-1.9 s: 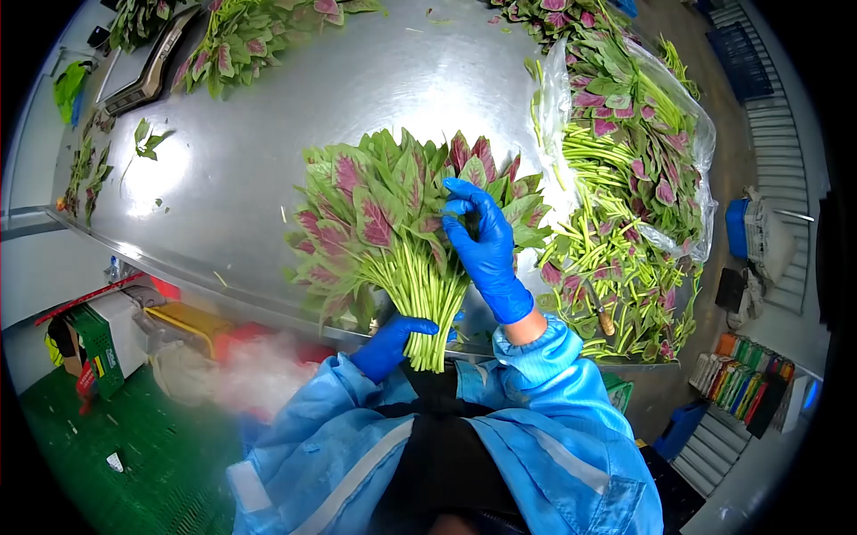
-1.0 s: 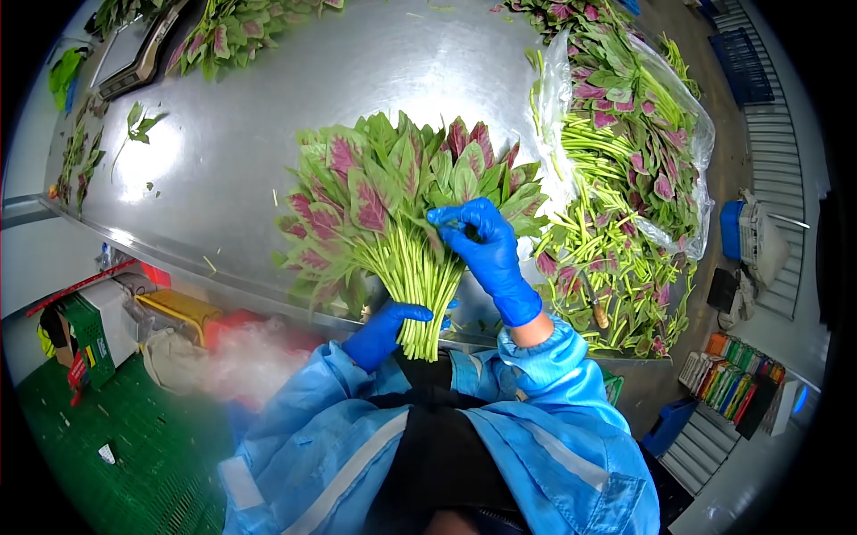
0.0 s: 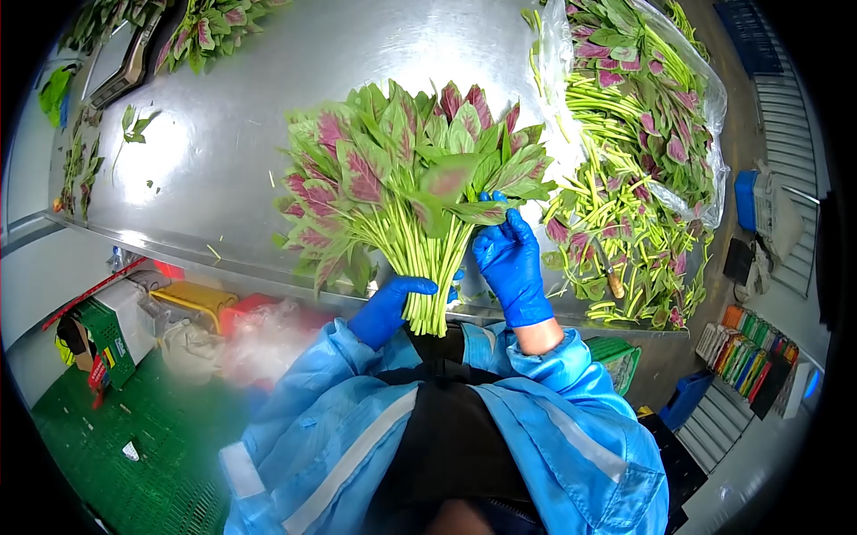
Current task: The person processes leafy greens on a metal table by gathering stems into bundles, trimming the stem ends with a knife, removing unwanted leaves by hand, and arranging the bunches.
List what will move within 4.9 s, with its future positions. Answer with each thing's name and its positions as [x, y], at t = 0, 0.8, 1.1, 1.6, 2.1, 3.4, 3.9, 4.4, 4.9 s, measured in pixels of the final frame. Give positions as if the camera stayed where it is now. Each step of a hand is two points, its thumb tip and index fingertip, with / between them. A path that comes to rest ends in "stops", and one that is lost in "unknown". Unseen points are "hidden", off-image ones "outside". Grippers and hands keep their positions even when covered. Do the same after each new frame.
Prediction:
bunch of red-green amaranth: [408, 198] [412, 199] [410, 199] [402, 194] [392, 190] [272, 79] [269, 57] stops
curved knife with wooden handle: [612, 278] [612, 278] [612, 278] [612, 278] [612, 278] [612, 278] [612, 278] [612, 278] [645, 295]
left hand: [433, 286]/[451, 261] [437, 290]/[446, 269] [439, 285]/[447, 270] [440, 286]/[449, 260] [429, 291]/[443, 260] [199, 91]/[205, 59] [273, 167]/[260, 135] [446, 305]/[459, 236] [588, 298]/[608, 238]
right hand: [511, 211]/[494, 195] [477, 279]/[478, 273] [439, 260]/[446, 247] [411, 186]/[417, 178] [504, 107]/[487, 99] [399, 137]/[390, 109] [503, 246]/[501, 215] [600, 300]/[611, 284] [647, 292]/[653, 283]

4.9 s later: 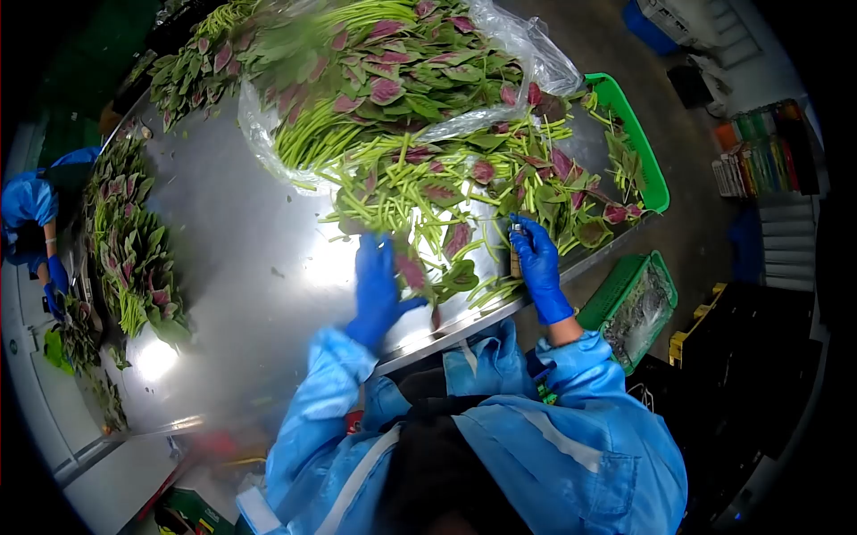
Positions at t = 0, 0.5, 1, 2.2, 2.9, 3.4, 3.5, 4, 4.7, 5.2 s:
bunch of red-green amaranth: hidden [344, 27] [344, 27] [357, 12] [361, 20] [361, 18] [359, 12] [335, 5] outside [300, 3]
curved knife with wooden handle: [514, 241] [406, 270] [577, 200] [486, 200] [484, 194] [487, 191] [488, 197] [521, 97] outside outside
left hand: [428, 303]/[385, 240] [350, 216]/[324, 197] [532, 224]/[527, 186] [366, 22]/outside [362, 27]/outside [368, 22]/outside [366, 17]/outside [336, 7]/outside [343, 9]/outside outside
right hand: [511, 237]/[513, 221] [412, 290]/[405, 279] [574, 186]/[571, 187] [494, 206]/[481, 190] [497, 203]/[479, 180] [497, 200]/[479, 178] [495, 206]/[478, 186] [522, 111]/[502, 102] outside outside

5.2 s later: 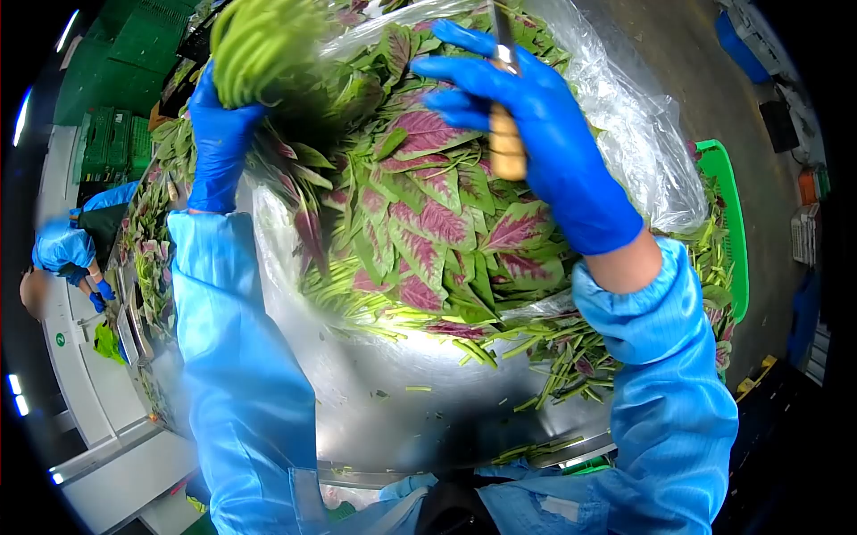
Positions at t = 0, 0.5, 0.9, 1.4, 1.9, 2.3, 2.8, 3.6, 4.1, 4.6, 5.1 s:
bunch of red-green amaranth: [281, 87] [149, 348] [320, 509] [340, 521] [336, 517] [331, 478] [266, 513] [349, 488] [345, 473] [350, 487] [337, 487]
curved knife with wooden handle: [505, 87] [490, 402] [398, 495] [351, 491] [429, 515] [386, 529] [405, 499] [429, 457] stops
left hand: [271, 89]/[242, 50] [124, 358]/[84, 315] [317, 496]/[325, 463] [350, 510]/[356, 491] [336, 498]/[328, 470] [332, 460]/[316, 444] [262, 503]/[227, 499] [337, 491]/[342, 474] [350, 488]/[352, 473] [322, 490]/[340, 482] [342, 498]/[343, 477]
right hand: [476, 60]/[447, 37] [490, 416]/[479, 367] [412, 503]/[410, 502] [383, 499]/[382, 500] [422, 510]/[425, 511] [399, 525]/[393, 525] [368, 515]/[371, 506] [355, 484]/[352, 470] [351, 493]/[355, 476] [372, 473]/[366, 463] [337, 499]/[337, 486]

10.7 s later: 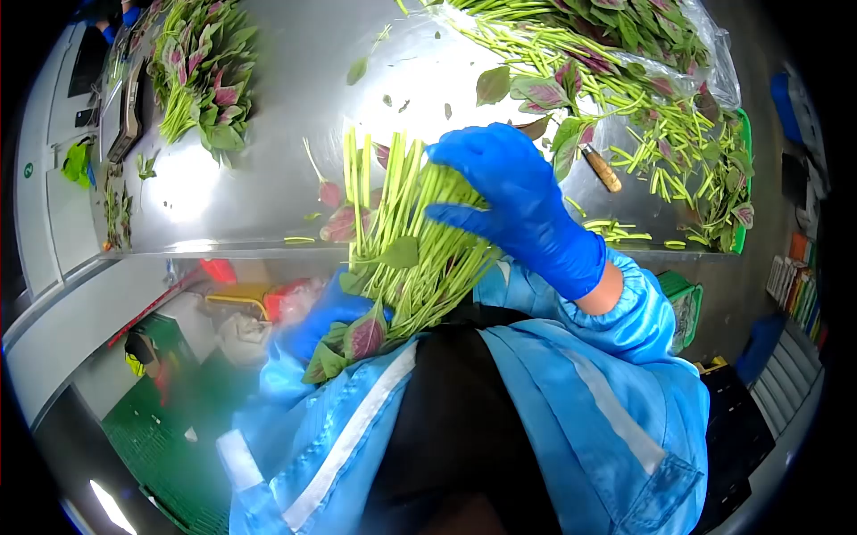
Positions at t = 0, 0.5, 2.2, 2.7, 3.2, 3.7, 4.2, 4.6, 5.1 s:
bunch of red-green amaranth: [399, 254] [395, 253] [430, 264] [424, 262] [430, 272] [424, 272] [398, 293] [429, 207] [404, 113]
right hand: [439, 216]/[444, 166] [430, 185]/[423, 125] [512, 140]/[475, 165] [487, 185]/[468, 175] [482, 217]/[446, 194] [494, 154]/[470, 110] [498, 323]/[456, 272] [509, 298]/[497, 245] [449, 227]/[444, 166]

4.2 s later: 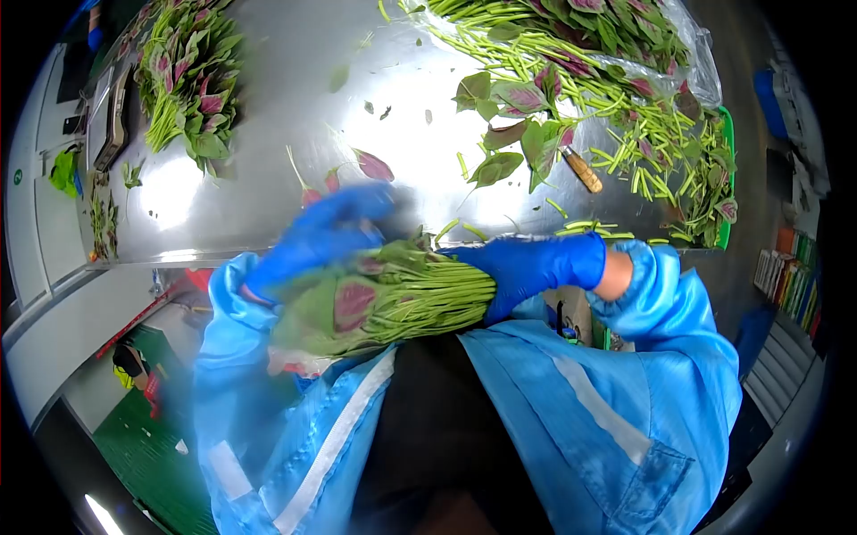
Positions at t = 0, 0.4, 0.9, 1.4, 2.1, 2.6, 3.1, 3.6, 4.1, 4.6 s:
bunch of red-green amaranth: [382, 297] [411, 212] [384, 118] [388, 163] [386, 158] [386, 145] [375, 99] [354, 77] [375, 130] [383, 135]
left hand: [365, 242]/[383, 199] [307, 291]/[321, 288] [345, 251]/[366, 200] [412, 225]/[424, 204] [394, 243]/[397, 215] [384, 271]/[387, 242] [317, 199]/[323, 186] [290, 180]/[292, 166] [378, 200]/[390, 183] [410, 217]/[408, 186]
right hand: [482, 324]/[438, 275] [492, 299]/[479, 248] [430, 230]/[424, 170] [424, 239]/[424, 219] [438, 237]/[431, 210] [432, 252]/[425, 228] [469, 161]/[459, 157] [463, 109]/[453, 114] [401, 179]/[394, 181] [430, 191]/[428, 195]

